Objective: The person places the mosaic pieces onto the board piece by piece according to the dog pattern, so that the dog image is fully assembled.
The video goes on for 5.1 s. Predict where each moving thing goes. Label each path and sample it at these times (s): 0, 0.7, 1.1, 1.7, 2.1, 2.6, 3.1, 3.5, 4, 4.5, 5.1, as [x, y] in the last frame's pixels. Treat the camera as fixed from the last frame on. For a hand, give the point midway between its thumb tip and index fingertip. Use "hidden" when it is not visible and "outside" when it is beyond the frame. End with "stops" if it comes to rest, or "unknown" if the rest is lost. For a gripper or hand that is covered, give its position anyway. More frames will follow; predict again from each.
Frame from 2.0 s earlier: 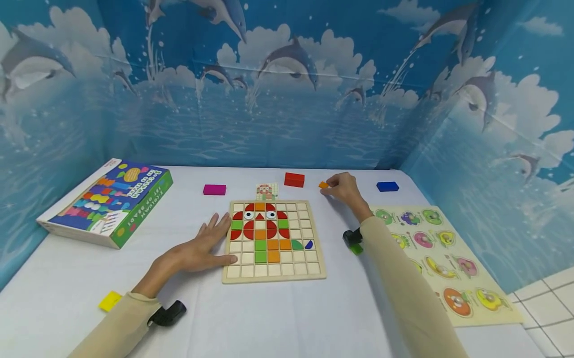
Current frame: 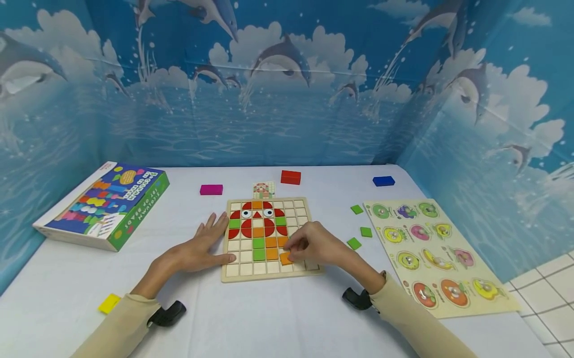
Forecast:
green square mosaic tile: [356, 209] [356, 209] [356, 209] [356, 209] [357, 209] [345, 219] [342, 225] [330, 230] [301, 251] stops
right hand: [295, 255] [293, 255] [298, 250] [351, 209] [362, 209] [354, 220] [352, 226] [340, 228] [310, 248] [306, 250] [305, 250]

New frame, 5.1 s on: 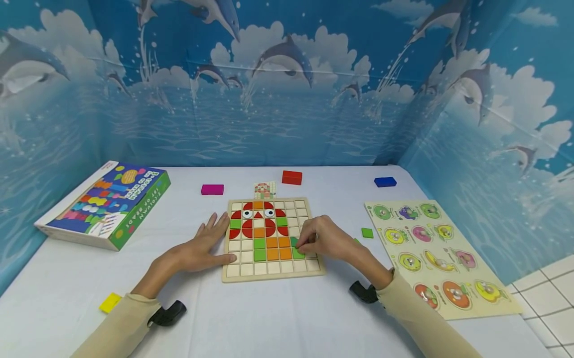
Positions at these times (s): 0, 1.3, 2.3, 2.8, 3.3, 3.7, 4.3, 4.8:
green square mosaic tile: [356, 242] [346, 238] [284, 255] [260, 267] stops
right hand: [305, 251] [355, 241] [293, 252] [267, 264] [268, 266] [269, 266] [336, 235] [368, 232]

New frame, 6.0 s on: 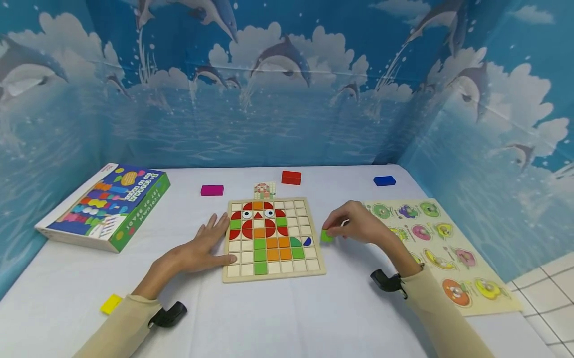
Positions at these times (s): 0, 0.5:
green square mosaic tile: [327, 237] [303, 260]
right hand: [335, 234] [309, 258]

